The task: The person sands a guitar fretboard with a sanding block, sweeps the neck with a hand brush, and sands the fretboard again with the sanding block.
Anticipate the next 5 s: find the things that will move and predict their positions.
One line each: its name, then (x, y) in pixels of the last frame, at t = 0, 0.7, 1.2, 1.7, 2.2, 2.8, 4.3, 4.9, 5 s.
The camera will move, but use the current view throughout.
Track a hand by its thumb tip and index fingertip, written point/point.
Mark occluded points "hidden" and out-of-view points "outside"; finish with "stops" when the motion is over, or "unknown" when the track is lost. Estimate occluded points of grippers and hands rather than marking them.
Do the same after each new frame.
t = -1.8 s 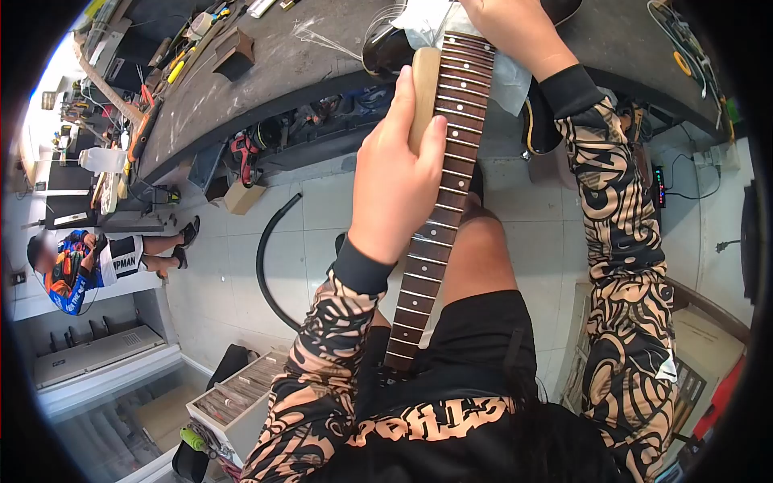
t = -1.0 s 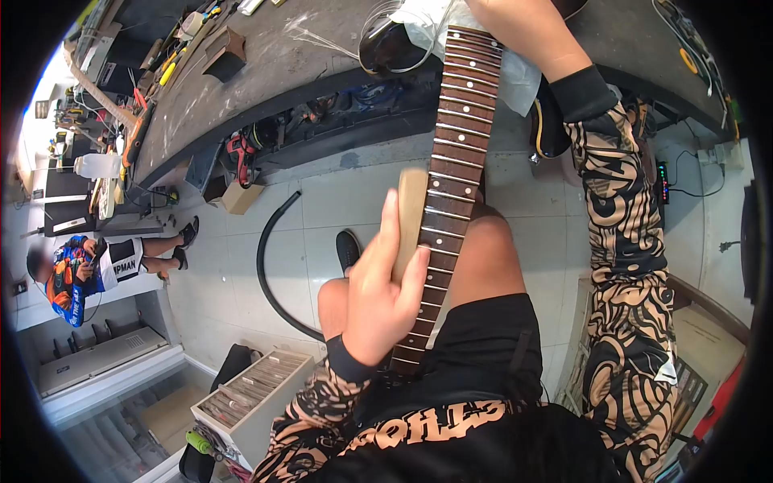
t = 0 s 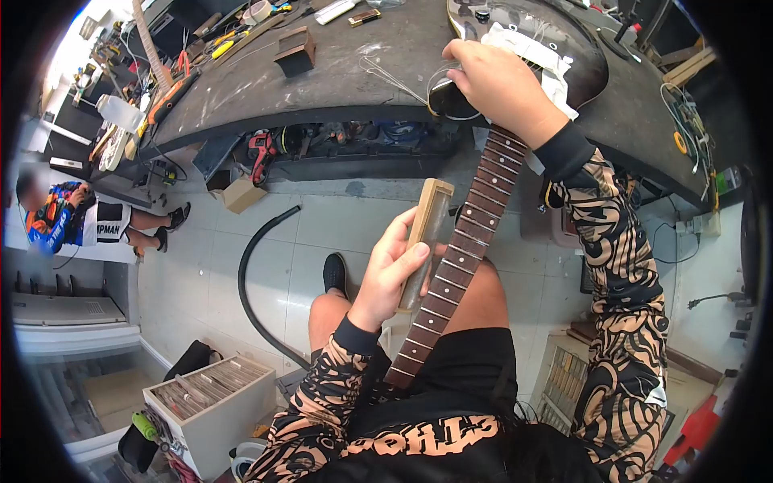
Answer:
wooden sanding block: (425, 239) (426, 249) (400, 249) (393, 249) (381, 247) (429, 210) (450, 226) (453, 219) (478, 151)
black electric guitar: (493, 187) (493, 187) (493, 187) (493, 187) (493, 187) (491, 175) (498, 174) stops
coiled guitar strings: (449, 93) outside (618, 4) (602, 4) (563, 1) hidden hidden hidden hidden
left hand: (427, 244)/(426, 207) (428, 260)/(420, 214) (405, 256)/(399, 215) (397, 253)/(390, 217) (388, 251)/(375, 216) (443, 228)/(422, 183) (455, 250)/(441, 194) (459, 241)/(444, 184) (486, 175)/(468, 125)
right hand: (453, 69)/(460, 65) outside (616, 20)/(606, 1) (604, 23)/(613, 10) (605, 53)/(605, 45) (495, 50)/(499, 26) (494, 54)/(507, 37) stops

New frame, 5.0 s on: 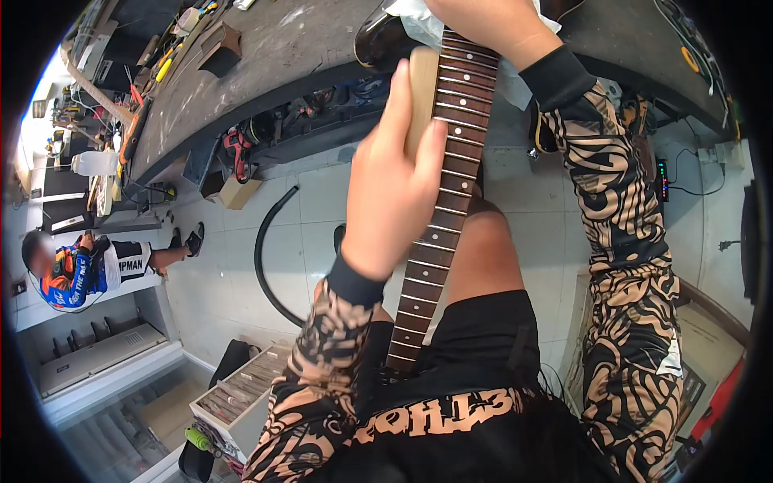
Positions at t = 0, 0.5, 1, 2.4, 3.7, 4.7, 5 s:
wooden sanding block: (422, 99) (422, 96) (424, 99) (425, 100) (425, 97) (412, 212) (427, 103)
left hand: (438, 127)/(402, 69) (438, 128)/(399, 67) (440, 126)/(400, 69) (439, 138)/(401, 80) (440, 132)/(405, 76) (422, 226)/(393, 162) (440, 146)/(406, 84)

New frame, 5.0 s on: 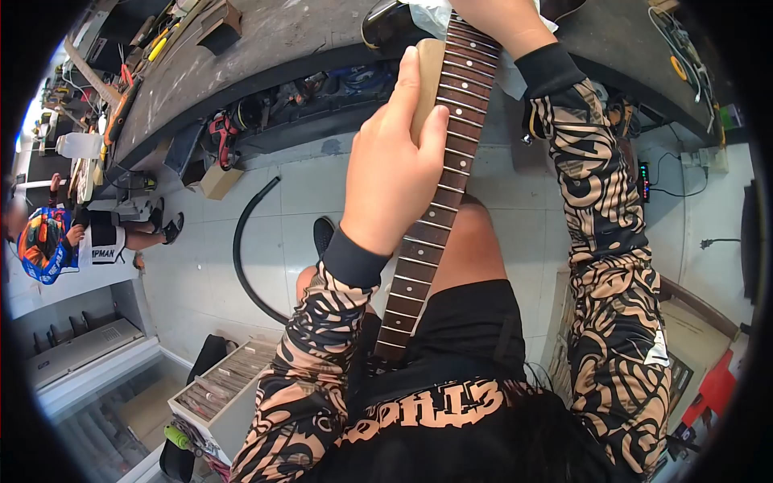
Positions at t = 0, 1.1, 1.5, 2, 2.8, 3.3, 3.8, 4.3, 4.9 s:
wooden sanding block: (428, 88) (406, 217) (408, 192) (398, 226) (433, 95) (429, 141) (319, 230) (353, 236) (295, 161)
black electric guitar: (465, 109) (467, 101) (465, 102) (463, 102) (472, 95) (474, 92) (502, 108) (527, 110) (495, 124)
left hand: (438, 129)/(408, 69) (408, 254)/(381, 191) (415, 223)/(384, 155) (408, 240)/(382, 178) (429, 144)/(399, 80) (428, 185)/(394, 116) (313, 234)/(293, 206) (334, 218)/(342, 206) (282, 177)/(270, 158)

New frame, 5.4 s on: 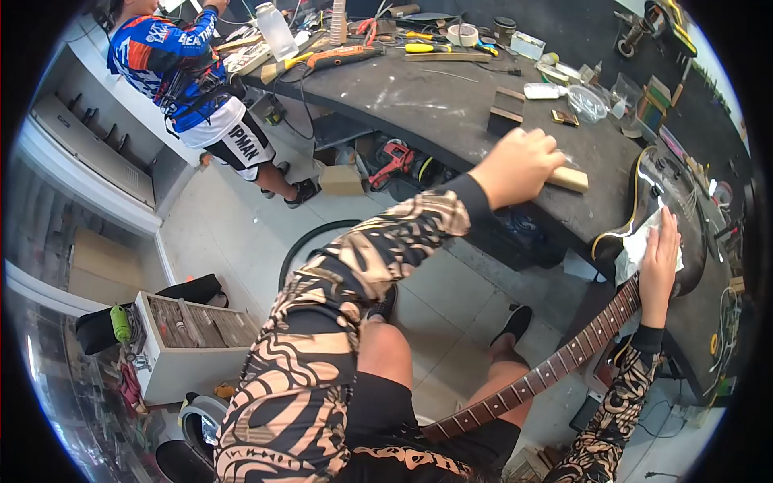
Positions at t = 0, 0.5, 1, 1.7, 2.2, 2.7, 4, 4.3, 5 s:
black electric guitar: (600, 328) (606, 344) (604, 351) (613, 353) (618, 349) (599, 332) (581, 341) (582, 347) (588, 343)
yellow-handled brush: (281, 68) (281, 68) (281, 68) (282, 66) (272, 59) (230, 15) (449, 446) (445, 433) (547, 388)
left hand: (546, 169)/(552, 161) (309, 68)/(305, 65) (402, 47)/(396, 36) (280, 67)/(277, 67) (264, 50)/(263, 40) (257, 37)/(261, 13) (444, 448)/(471, 437) (444, 434)/(466, 416) (550, 395)/(559, 377)
right hand: (657, 232)/(665, 208) (661, 234)/(669, 211) (661, 236)/(670, 213) (663, 234)/(670, 212) (664, 233)/(673, 211) (655, 208)/(672, 175) (535, 415)/(526, 396) (520, 409)/(484, 386) (530, 412)/(486, 385)

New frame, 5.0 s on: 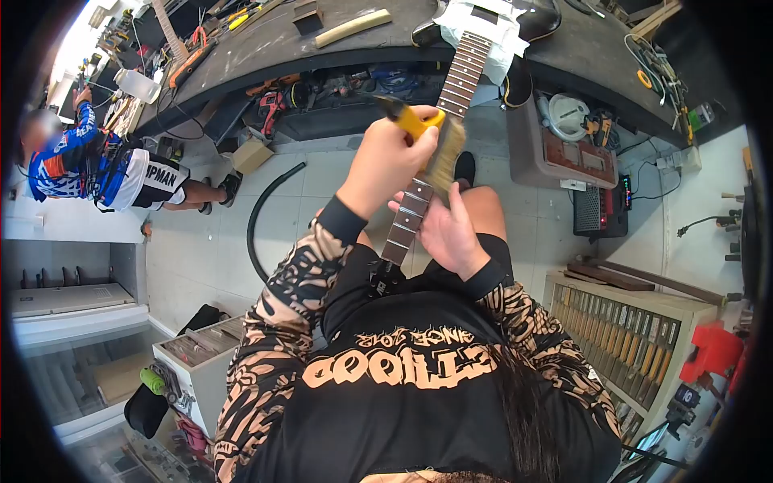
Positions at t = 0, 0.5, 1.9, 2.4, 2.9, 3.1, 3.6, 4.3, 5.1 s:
black electric guitar: (457, 94) (457, 96) (458, 101) (460, 104) (452, 95) (446, 95) (444, 98) (450, 102) (440, 101)
yellow-handled brush: (429, 133) (426, 48) (351, 104) (384, 140) (395, 139) stops
left hand: (432, 134)/(434, 120) (439, 42)/(431, 35) (353, 98)/(352, 89) (384, 132)/(385, 129) (393, 130)/(394, 129) (395, 130)/(396, 128) (392, 126)/(395, 125) stops
right hand: (458, 180)/(404, 184) (458, 182)/(409, 185) (478, 163)/(454, 164) (477, 78)/(444, 82) (470, 78)/(436, 80) (460, 84)/(433, 86) (468, 108)/(422, 120) (469, 143)/(410, 171) (419, 191)/(397, 197)

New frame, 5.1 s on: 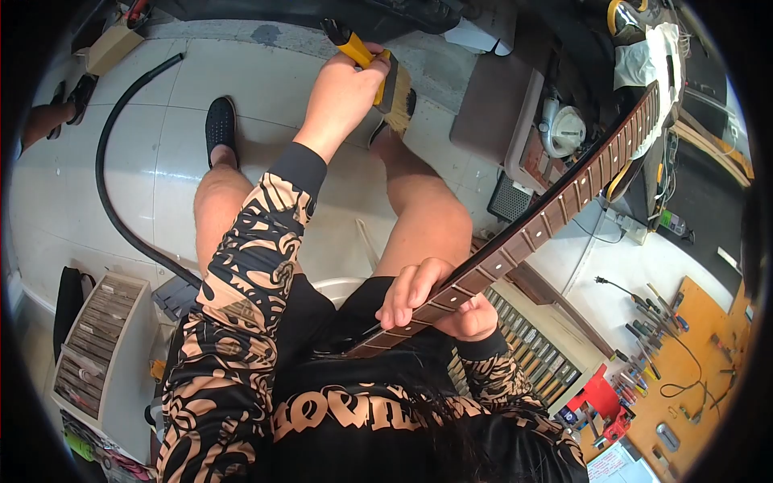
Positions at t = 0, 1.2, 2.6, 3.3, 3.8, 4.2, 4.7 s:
black electric guitar: (592, 184) (582, 192) (596, 177) (553, 214) (531, 233) (535, 228) (530, 233)
yellow-handled brush: (378, 75) (375, 68) (373, 70) (383, 93) (379, 96) (384, 94) (388, 89)
left hand: (384, 59)/(381, 54) (383, 59)/(380, 54) (381, 57)/(377, 52) (380, 53)/(372, 74) (381, 49)/(372, 69) (380, 56)/(377, 74) (377, 69)/(375, 63)
right hand: (474, 327)/(413, 301) (507, 304)/(473, 267) (613, 230)/(567, 190) (608, 213)/(569, 186) (486, 240)/(456, 280) (449, 262)/(383, 332) (452, 257)/(378, 342)

